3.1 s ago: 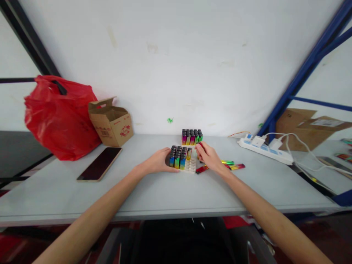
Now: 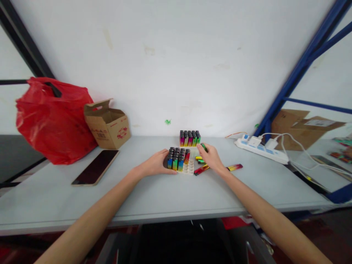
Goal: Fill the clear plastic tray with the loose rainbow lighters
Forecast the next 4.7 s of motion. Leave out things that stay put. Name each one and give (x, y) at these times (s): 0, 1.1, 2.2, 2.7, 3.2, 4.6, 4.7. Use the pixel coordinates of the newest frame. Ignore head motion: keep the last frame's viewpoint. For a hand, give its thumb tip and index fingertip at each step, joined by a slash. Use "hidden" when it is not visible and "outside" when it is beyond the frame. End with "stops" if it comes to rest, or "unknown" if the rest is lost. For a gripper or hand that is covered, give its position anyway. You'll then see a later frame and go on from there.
green-yellow lighter: (204, 148) (187, 159) (187, 159) (187, 159) (187, 159) hidden hidden
rainbow lighter: hidden hidden (203, 148) (205, 150) (200, 153) (187, 162) (187, 162)
right hand: (197, 145)/(202, 153) (189, 157)/(194, 161) (201, 144)/(204, 149) (199, 144)/(203, 153) (196, 149)/(197, 156) (219, 169)/(220, 168) (220, 164)/(220, 162)

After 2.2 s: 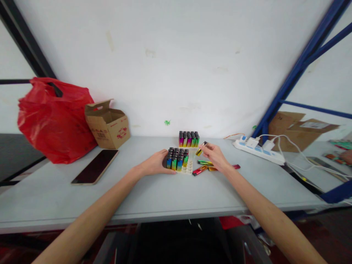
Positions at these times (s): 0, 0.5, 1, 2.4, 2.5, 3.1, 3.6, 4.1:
rainbow lighter: (201, 149) (203, 151) (198, 154) (185, 163) stops
pink-yellow lighter: hidden hidden hidden (216, 167) (218, 160) (203, 146) (202, 151) (201, 154)
right hand: (200, 145)/(202, 150) (198, 145)/(202, 154) (194, 149)/(196, 157) (217, 169)/(218, 169) (218, 164)/(218, 163) (202, 138)/(200, 142) (195, 147)/(200, 157) (194, 150)/(200, 159)

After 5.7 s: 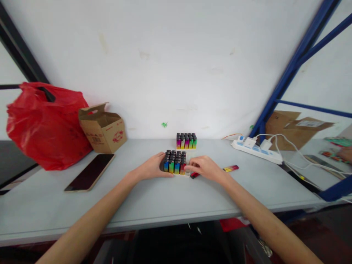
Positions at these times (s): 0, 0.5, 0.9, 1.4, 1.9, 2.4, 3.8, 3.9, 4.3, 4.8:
red-gold lighter: (231, 169) (230, 170) (212, 145) (197, 153) (192, 156) (188, 159) stops
green-yellow lighter: (204, 164) (204, 164) (204, 164) hidden hidden hidden (202, 148) (202, 149) (203, 154) (193, 161)
right hand: (184, 167)/(191, 171) (234, 172)/(233, 171) (212, 140)/(211, 144) (190, 150)/(197, 159) unknown

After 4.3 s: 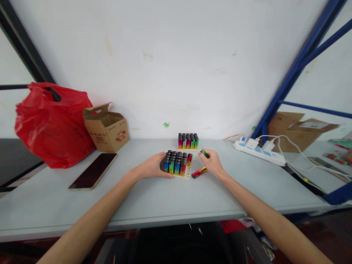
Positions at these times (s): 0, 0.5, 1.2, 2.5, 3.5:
green-yellow lighter: (205, 154) (195, 161) (189, 161) stops
red-orange lighter: (199, 172) (199, 172) (199, 172) (204, 157) (191, 166)
right hand: (198, 151)/(205, 159) (193, 157)/(199, 164) (187, 165)/(193, 167) (196, 155)/(205, 163) (189, 164)/(195, 168)

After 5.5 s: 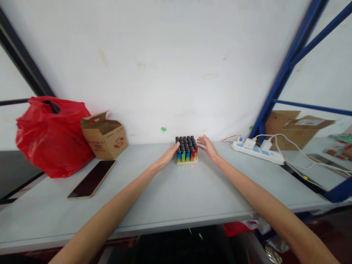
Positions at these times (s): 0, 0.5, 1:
clear plastic lighter tray: hidden (185, 159) (179, 169)
full tray of rainbow lighters: (185, 142) (184, 145) (177, 152)
pink-yellow lighter: hidden (190, 159) (186, 170)
red-orange lighter: hidden (194, 158) (190, 167)
right hand: (204, 135)/(198, 139) (195, 134)/(186, 138) (187, 141)/(179, 145)

